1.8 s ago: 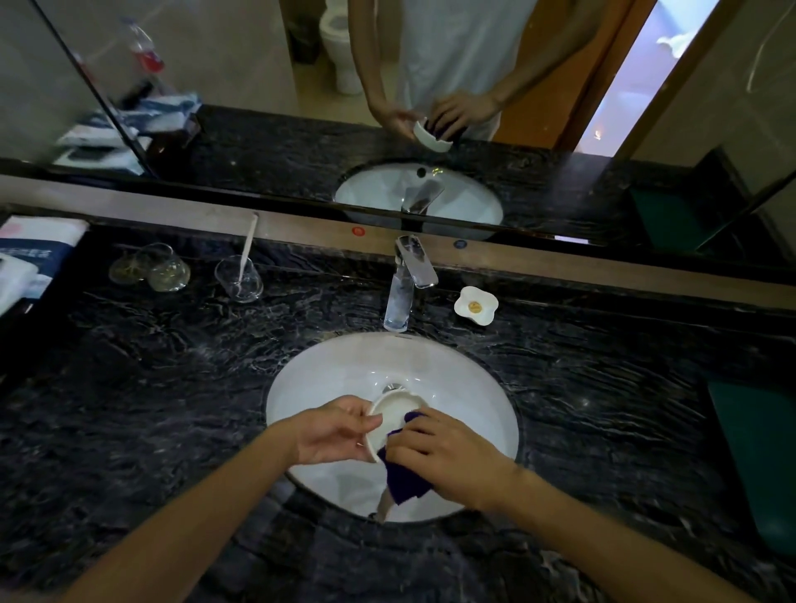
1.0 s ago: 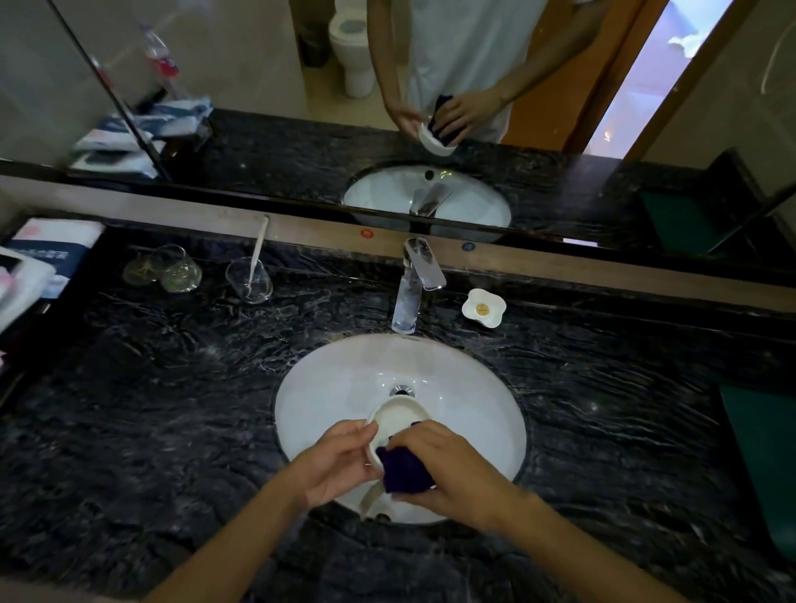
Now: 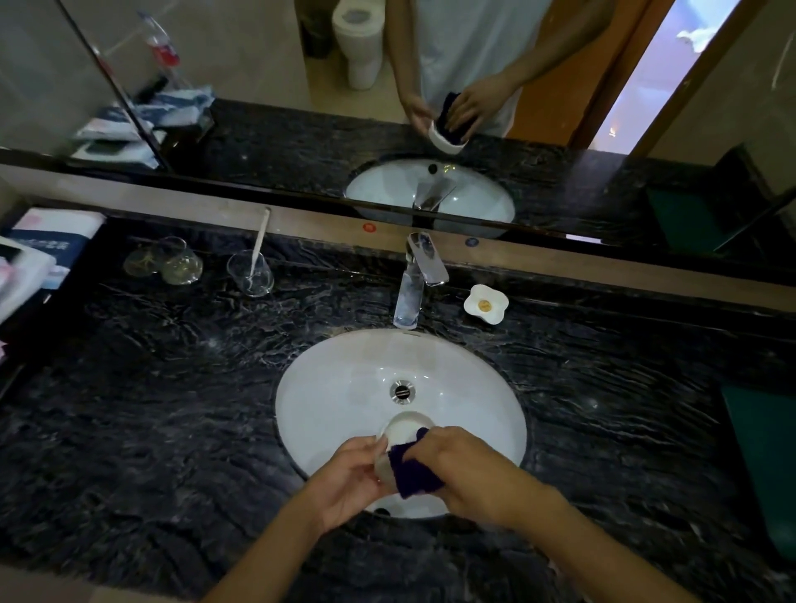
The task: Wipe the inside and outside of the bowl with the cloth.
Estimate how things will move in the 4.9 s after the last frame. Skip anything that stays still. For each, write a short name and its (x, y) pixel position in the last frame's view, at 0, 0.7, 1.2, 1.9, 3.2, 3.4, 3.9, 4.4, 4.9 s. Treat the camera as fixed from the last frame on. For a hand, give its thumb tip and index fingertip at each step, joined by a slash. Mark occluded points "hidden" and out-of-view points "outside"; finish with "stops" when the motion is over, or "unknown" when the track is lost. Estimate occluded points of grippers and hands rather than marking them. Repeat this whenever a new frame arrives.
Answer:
small white bowl: (405, 443) (397, 444) (410, 441) (422, 440) (437, 457) (436, 469) (429, 437) (434, 441) (444, 436)
dark purple cloth: (414, 468) (403, 466) (451, 416) (464, 429) (462, 423) (447, 422) (472, 418) (467, 453) (481, 428)
left hand: (400, 443)/(416, 449) (388, 441)/(404, 452) (398, 434)/(412, 436) (411, 456)/(415, 442) (411, 428)/(424, 447) (425, 440)/(425, 458) (408, 439)/(415, 448) (414, 441)/(404, 447) (414, 433)/(412, 447)
right hand: (427, 479)/(410, 465) (397, 483)/(389, 459) (439, 408)/(439, 390) (446, 440)/(458, 410) (463, 448)/(456, 405) (458, 447)/(439, 407) (461, 414)/(465, 398) (467, 428)/(443, 422) (483, 412)/(459, 401)

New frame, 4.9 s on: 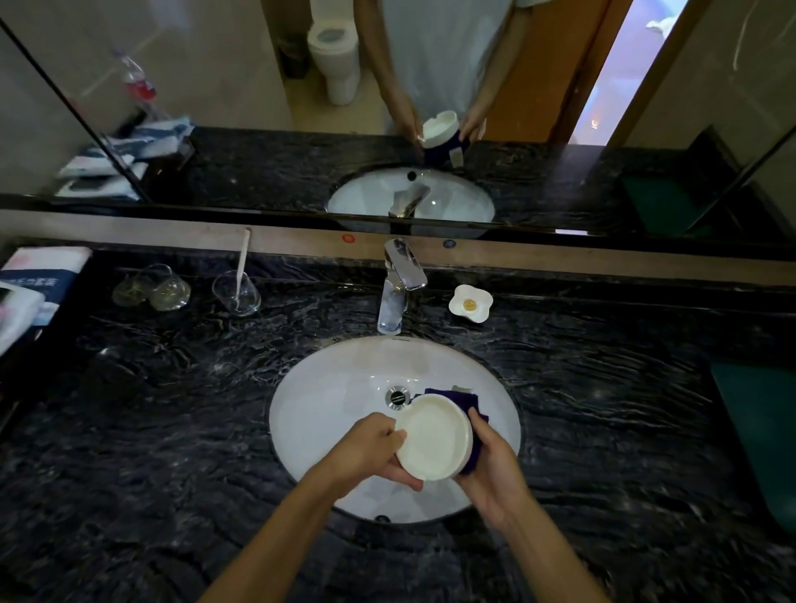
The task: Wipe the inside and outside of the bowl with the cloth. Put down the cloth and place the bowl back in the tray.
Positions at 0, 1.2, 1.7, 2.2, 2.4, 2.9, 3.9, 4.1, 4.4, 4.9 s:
small white bowl: (433, 436) (428, 444) (419, 428) (423, 440) (424, 463) (422, 473) (427, 444) (438, 442) (444, 452) (435, 446)
dark purple cloth: (468, 425) (474, 445) (467, 419) (470, 425) (453, 420) (449, 425) (503, 463) (564, 444) (660, 414) (634, 430)
left hand: (402, 435)/(402, 449) (397, 441)/(401, 447) (399, 427)/(401, 427) (408, 448)/(411, 445) (403, 436)/(413, 452) (404, 450)/(413, 466) (400, 447)/(414, 448) (410, 446)/(427, 448) (416, 453)/(433, 456) (407, 447)/(426, 454)
right hand: (469, 409)/(445, 400) (467, 415)/(460, 416) (460, 411)/(461, 397) (452, 432)/(462, 400) (443, 432)/(437, 401) (438, 433)/(438, 414) (511, 462)/(504, 443) (568, 445)/(561, 428) (666, 409)/(673, 396) (614, 463)/(627, 419)

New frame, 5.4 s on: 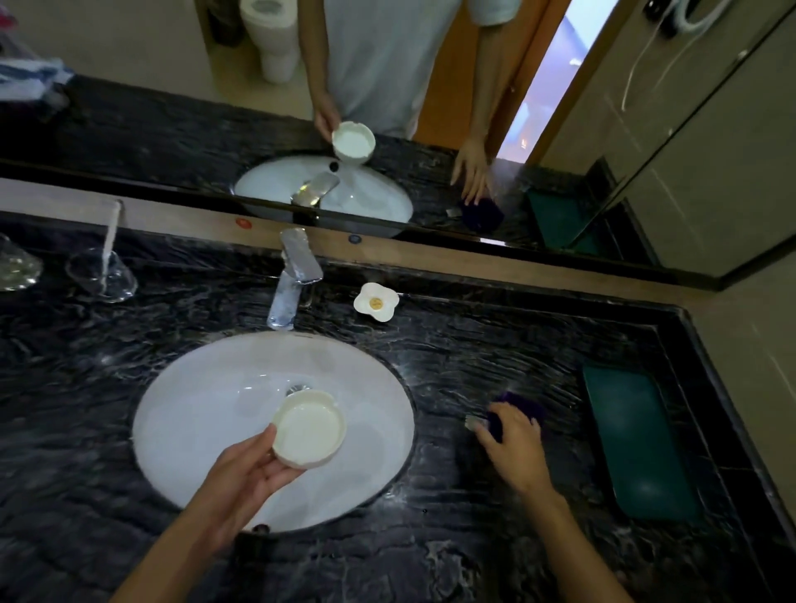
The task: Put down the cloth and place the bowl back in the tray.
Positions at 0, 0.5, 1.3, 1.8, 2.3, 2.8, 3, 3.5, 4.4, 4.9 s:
small white bowl: (308, 429) (305, 438) (323, 453) (360, 465) (490, 507) outside outside (748, 524) (665, 439) (649, 442)
left hand: (273, 430)/(294, 430) (268, 433)/(293, 433) (319, 513)/(303, 416) (352, 528)/(354, 425) (460, 561)/(488, 464) outside/(668, 553) outside/(716, 563) (743, 567)/(751, 491) (670, 464)/(643, 409) (646, 471)/(624, 417)
right hand: (471, 424)/(484, 409) (295, 499)/(324, 402) (316, 514)/(334, 419) (342, 525)/(383, 429) (464, 571)/(520, 485) outside/(717, 584) outside/(778, 602) (744, 579)/(753, 505) (661, 473)/(685, 428) (652, 474)/(664, 429)

